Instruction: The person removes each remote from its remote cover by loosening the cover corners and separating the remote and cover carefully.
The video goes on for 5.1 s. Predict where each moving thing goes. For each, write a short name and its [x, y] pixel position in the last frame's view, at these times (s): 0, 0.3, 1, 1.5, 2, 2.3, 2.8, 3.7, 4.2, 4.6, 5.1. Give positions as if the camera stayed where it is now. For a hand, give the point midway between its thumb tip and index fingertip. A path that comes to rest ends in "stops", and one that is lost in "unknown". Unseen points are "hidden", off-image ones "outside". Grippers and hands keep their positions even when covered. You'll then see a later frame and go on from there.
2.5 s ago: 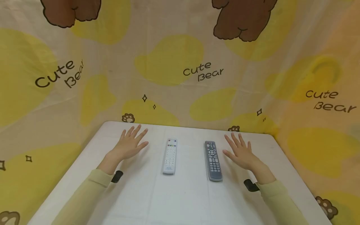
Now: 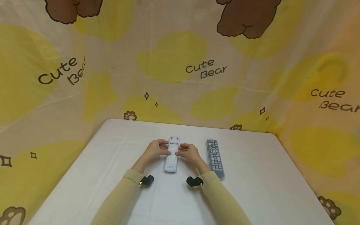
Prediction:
white remote control: [172, 154] [173, 152] [173, 146] [177, 138] [176, 141] [177, 142] [175, 143] [172, 153] [171, 155] stops
translucent silicone remote cover: [172, 154] [173, 153] [173, 146] [177, 138] [176, 141] [177, 142] [175, 144] [172, 153] [171, 156] stops
left hand: [167, 149] [167, 147] [167, 143] [169, 138] [169, 138] [170, 139] [168, 138] [166, 146] [165, 150] stops
right hand: [175, 149] [175, 148] [175, 143] [177, 140] [180, 140] [181, 137] [179, 139] [175, 148] [174, 152] stops

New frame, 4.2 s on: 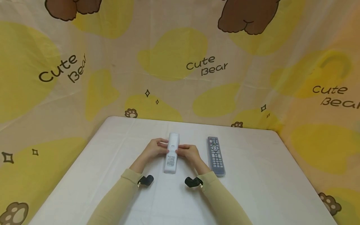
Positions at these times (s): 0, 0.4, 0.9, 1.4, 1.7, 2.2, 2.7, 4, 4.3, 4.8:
left hand: [166, 147] [166, 149] [166, 149] [167, 147] [167, 144] [167, 142] [169, 137] stops
right hand: [175, 149] [174, 150] [175, 150] [176, 148] [177, 145] [177, 143] [177, 139] [178, 135] stops

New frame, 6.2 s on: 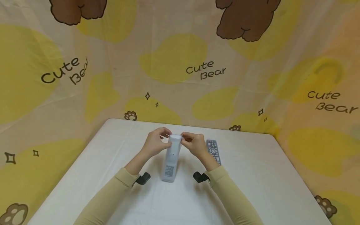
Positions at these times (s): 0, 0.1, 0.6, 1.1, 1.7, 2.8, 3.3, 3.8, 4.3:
left hand: [169, 139] [169, 139] [169, 139] [168, 139] [167, 139] [168, 136] [167, 134] [167, 133] [167, 131]

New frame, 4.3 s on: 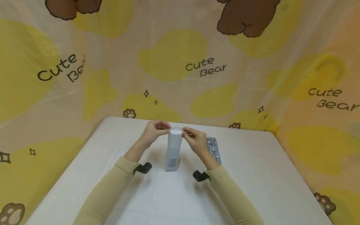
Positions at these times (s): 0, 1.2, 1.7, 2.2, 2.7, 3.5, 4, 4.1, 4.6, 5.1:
translucent silicone remote cover: [174, 151] [173, 152] [173, 152] [173, 152] [174, 152] [173, 155] [173, 157] [172, 158] stops
left hand: [167, 130] [165, 133] [166, 136] [166, 135] [167, 136] [166, 140] [165, 145] [165, 145] [166, 148] [166, 150]
right hand: [180, 132] [179, 135] [178, 135] [178, 134] [179, 135] [179, 141] [178, 146] [178, 147] [178, 149] [178, 152]

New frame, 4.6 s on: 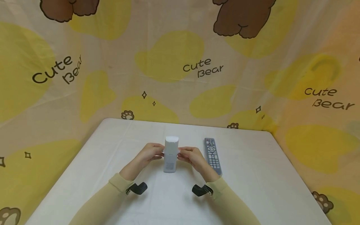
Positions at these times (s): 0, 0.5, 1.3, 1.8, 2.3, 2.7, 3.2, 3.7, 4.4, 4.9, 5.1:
left hand: [164, 149] [164, 151] [164, 155] [163, 157] [163, 158] [163, 159] [163, 160] stops
right hand: [176, 150] [176, 153] [177, 157] [176, 158] [175, 160] [175, 161] [175, 162] stops

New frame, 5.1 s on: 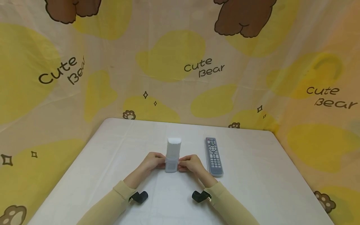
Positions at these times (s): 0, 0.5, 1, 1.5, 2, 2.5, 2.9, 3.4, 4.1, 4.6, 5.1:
white remote control: [173, 155] [174, 153] [174, 152] [175, 151] [176, 150] [176, 149] [175, 147] stops
translucent silicone remote cover: [172, 164] [172, 162] [174, 163] [172, 159] [170, 156] [169, 153] [167, 149] [164, 144] [161, 142] [162, 142] [159, 144]
left hand: [164, 161] [165, 160] [166, 157] [165, 153] [163, 150] [162, 148] [160, 146] [157, 143] [153, 142] [156, 141] [152, 144]
right hand: [176, 163] [178, 155] [176, 144] [174, 140] [176, 138] [179, 139] [179, 139] [180, 141] [179, 144] stops

